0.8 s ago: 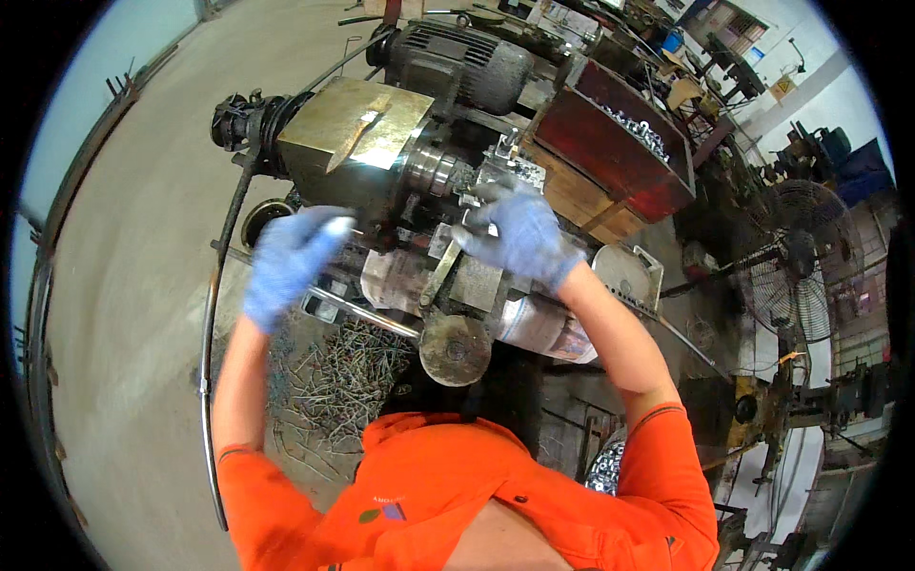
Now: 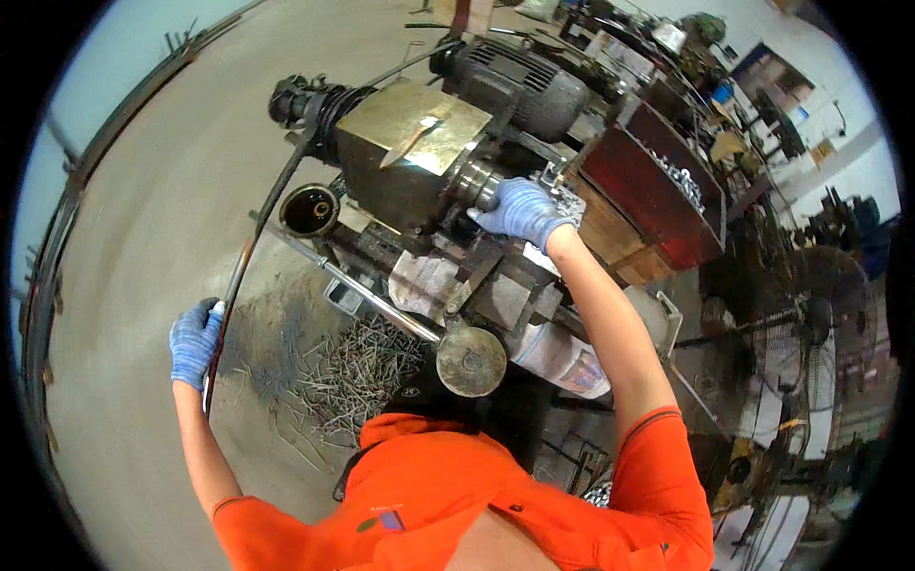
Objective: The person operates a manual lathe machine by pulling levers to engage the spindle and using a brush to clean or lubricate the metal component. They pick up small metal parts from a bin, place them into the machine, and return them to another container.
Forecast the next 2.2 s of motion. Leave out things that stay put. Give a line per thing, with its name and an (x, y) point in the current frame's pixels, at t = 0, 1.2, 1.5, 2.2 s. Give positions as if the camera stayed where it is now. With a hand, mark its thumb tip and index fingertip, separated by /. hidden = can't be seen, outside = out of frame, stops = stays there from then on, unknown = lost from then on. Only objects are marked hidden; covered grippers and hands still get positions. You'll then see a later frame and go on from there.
long curved clamping lever: (233, 290) (212, 254) stops
perforated feed lever with rod handle: (678, 375) (678, 375) (661, 351) (654, 360)
left hand: (218, 306)/(212, 306) (343, 300)/(329, 294) (328, 279)/(322, 275) (321, 219)/(313, 217)
right hand: (475, 219)/(501, 208) (604, 248)/(617, 248) (674, 337)/(680, 340) (677, 409)/(695, 403)

